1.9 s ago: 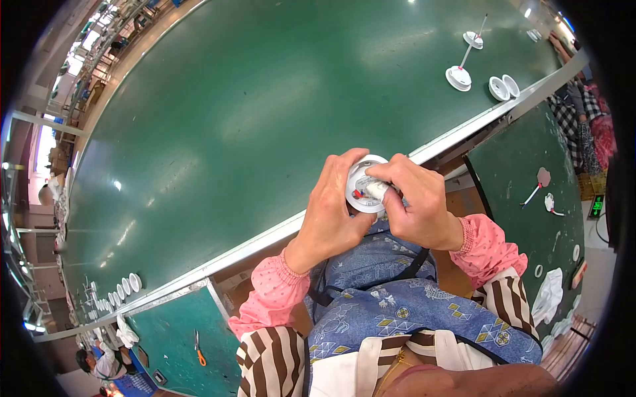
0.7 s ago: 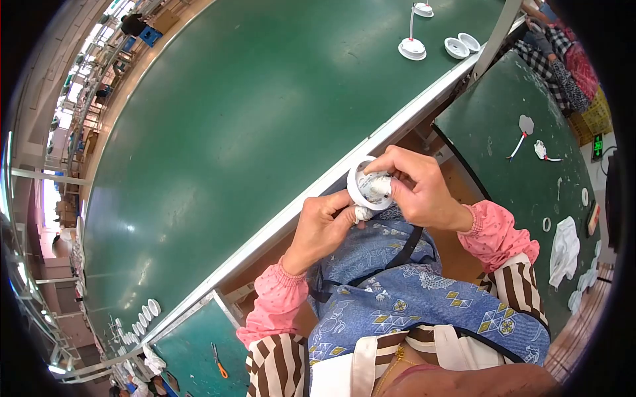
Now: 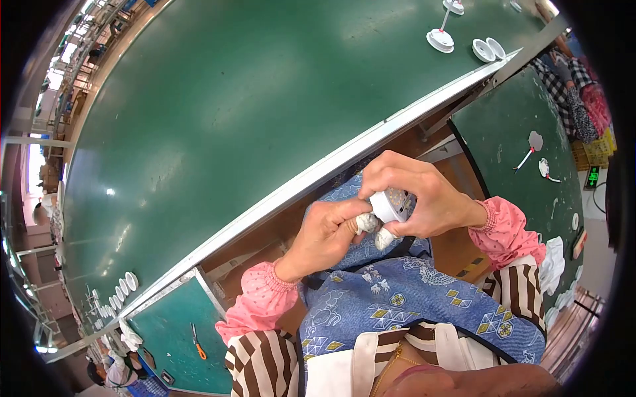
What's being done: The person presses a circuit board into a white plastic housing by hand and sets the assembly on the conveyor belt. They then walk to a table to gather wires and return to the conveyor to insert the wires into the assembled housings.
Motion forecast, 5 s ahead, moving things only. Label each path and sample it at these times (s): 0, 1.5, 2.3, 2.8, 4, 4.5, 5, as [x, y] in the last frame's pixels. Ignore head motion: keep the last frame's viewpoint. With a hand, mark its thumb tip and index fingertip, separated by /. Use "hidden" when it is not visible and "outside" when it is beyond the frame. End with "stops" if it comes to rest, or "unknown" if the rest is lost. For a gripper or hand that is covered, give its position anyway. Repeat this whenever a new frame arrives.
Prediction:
white housing with circuit board: [392, 204] [359, 178] [337, 179] [334, 181] [340, 164] [335, 186] [328, 174]
left hand: [361, 218]/[375, 219] [342, 201]/[352, 198] [333, 197]/[321, 163] [326, 186]/[319, 165] [330, 190]/[305, 147] [322, 192]/[318, 166] [314, 180]/[309, 149]
right hand: [389, 222]/[367, 195] [359, 200]/[338, 157] [362, 183]/[352, 169] [351, 176]/[337, 151] [353, 157]/[350, 143] [345, 177]/[338, 170] [341, 169]/[336, 157]

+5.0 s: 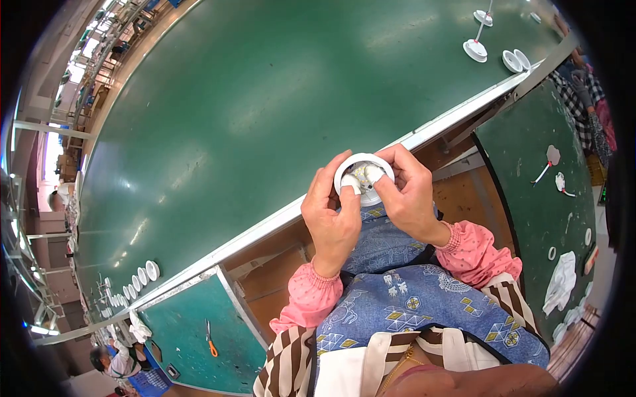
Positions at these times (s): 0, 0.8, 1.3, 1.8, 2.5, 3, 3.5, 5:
white housing with circuit board: [364, 180] [356, 174] [358, 181] [359, 166] [373, 168] [426, 60] [454, 56] [454, 56]
left hand: [349, 185]/[346, 155] [347, 185]/[337, 152] [344, 184]/[341, 157] [341, 175]/[342, 152] [350, 175]/[354, 162] [414, 54]/[423, 53] [413, 106]/[430, 96] [180, 224]/[176, 216]
right hand: [375, 176]/[371, 165] [368, 171]/[363, 162] [364, 172]/[358, 163] [365, 154]/[351, 151] [380, 162]/[367, 147] [463, 157]/[460, 144] [461, 168]/[456, 156] [337, 179]/[327, 171]

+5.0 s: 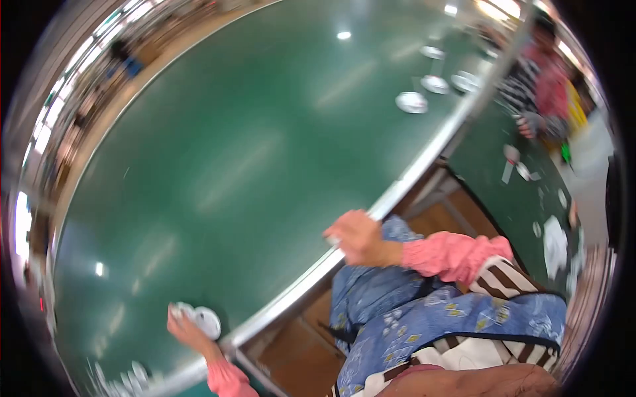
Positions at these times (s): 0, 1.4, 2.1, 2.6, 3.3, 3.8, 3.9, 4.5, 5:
empty white round housing: [184, 314] [360, 140] stops
empty white round housing: [206, 323] [408, 122] stops
left hand: [178, 314]/[171, 305] [177, 335]/[175, 330] [182, 333]/[182, 329] [182, 333]/[182, 330] [193, 330]/[185, 325] [230, 326]/[221, 321] [232, 325]/[223, 322] [326, 291]/[304, 285] [341, 270]/[301, 268]
right hand: [342, 238]/[332, 233] [295, 279]/[286, 280] [302, 276]/[293, 276] [300, 277]/[294, 277] [316, 274]/[301, 273] [337, 259]/[335, 261] [335, 262]/[333, 263] [420, 169]/[412, 164] [468, 177]/[462, 176]

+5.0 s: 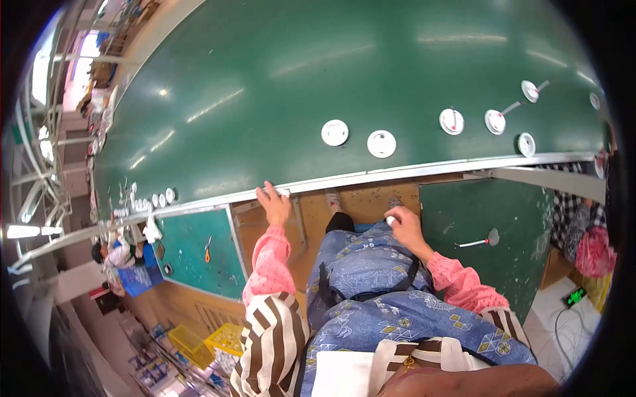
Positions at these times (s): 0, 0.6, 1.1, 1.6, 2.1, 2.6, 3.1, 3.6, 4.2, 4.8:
left hand: [284, 196]/[264, 182] [278, 214]/[266, 201] [275, 323]/[276, 319] [285, 345]/[288, 343] [218, 328]/[218, 324] [217, 323]/[220, 323] [182, 307]/[183, 307] [133, 256]/[134, 253] [123, 201]/[118, 194] [124, 195]/[124, 193]
right hand: [393, 220]/[388, 215] [335, 234]/[331, 233] [266, 277]/[266, 277] [240, 314]/[242, 313] [211, 325]/[212, 324] [167, 300]/[168, 299] [149, 287]/[151, 285] [135, 252]/[135, 246] [130, 193]/[125, 184] [125, 189]/[123, 184]

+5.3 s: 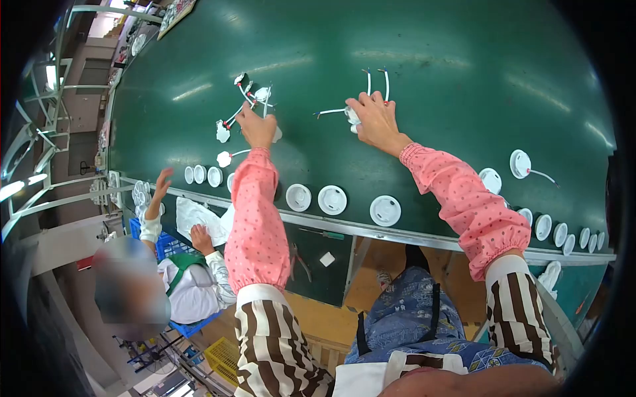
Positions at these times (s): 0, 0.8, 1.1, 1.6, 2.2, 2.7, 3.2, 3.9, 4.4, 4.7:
bunch of wired circuit boards: [266, 121] [300, 111] [260, 108] [260, 104] [300, 75] [332, 80] [453, 262] [500, 385] [529, 385] [558, 358]
small stack of wired circuit boards: [355, 115] [384, 114] [367, 113] [308, 79] [356, 114] [458, 235] [450, 363] outside outside [530, 384]
left hand: [267, 114]/[246, 97] [299, 114]/[291, 104] [261, 115]/[251, 100] [257, 110]/[254, 97] [297, 82]/[287, 71] [325, 86]/[323, 80] [444, 265]/[452, 249] [496, 386]/[499, 382] [526, 385]/[527, 384] [557, 359]/[557, 357]
right hand: [363, 126]/[352, 104] [377, 129]/[381, 111] [359, 126]/[365, 110] [310, 95]/[296, 86] [365, 120]/[356, 110] [450, 255]/[457, 227] [442, 371]/[456, 362] outside outside [527, 388]/[531, 384]

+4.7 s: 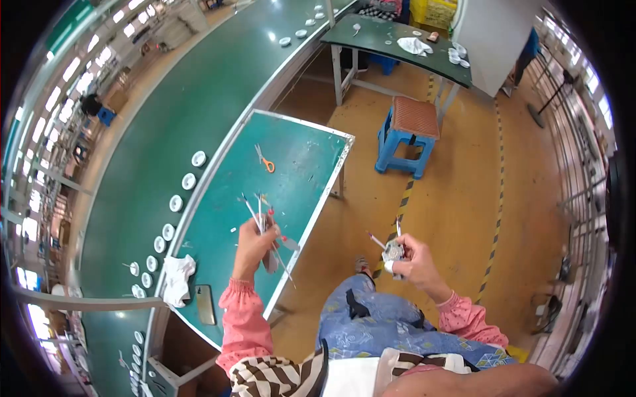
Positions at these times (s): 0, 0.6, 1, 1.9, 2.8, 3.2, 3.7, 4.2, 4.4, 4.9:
bunch of wired circuit boards: [266, 229] [244, 111] [254, 68] [263, 59] stops
small stack of wired circuit boards: [394, 253] [329, 79] [304, 47] [287, 44] [282, 34] [275, 38] [266, 45] [257, 51] stops
empty white round housing: [199, 159] [199, 159] [199, 159] [199, 159] [199, 159] [199, 159] [199, 159] [235, 105] [245, 90] [255, 65]
empty white round housing: [189, 182] [189, 182] [189, 182] [189, 182] [189, 182] [189, 182] [218, 166] [240, 123] [252, 108] [267, 84]
empty white round housing: [176, 203] [176, 203] [176, 203] [176, 203] [176, 203] [176, 203] [205, 175] [227, 125] [238, 107] [244, 85]
empty white round housing: [168, 232] [168, 232] [168, 232] [168, 232] [168, 232] [168, 232] [210, 176] [224, 128] [235, 110] [253, 87]
empty white round housing: [160, 244] [160, 244] [160, 244] [160, 244] [160, 244] [181, 245] [202, 193] [216, 145] stops
left hand: [277, 228]/[275, 227] [250, 106]/[248, 105] [255, 66]/[251, 68] [226, 84]/[219, 87] [183, 224]/[180, 241] [173, 239]/[171, 252] [198, 188]/[192, 197] [221, 130]/[214, 138] [234, 110]/[225, 117] [245, 95]/[237, 99]
right hand: [390, 266]/[393, 251] [329, 79]/[326, 72] [304, 43]/[298, 43] [288, 41]/[282, 40] [270, 32]/[268, 31] [219, 83]/[215, 85] [198, 173]/[195, 181] [219, 117]/[217, 126] [231, 98]/[229, 105] [279, 46]/[278, 49]

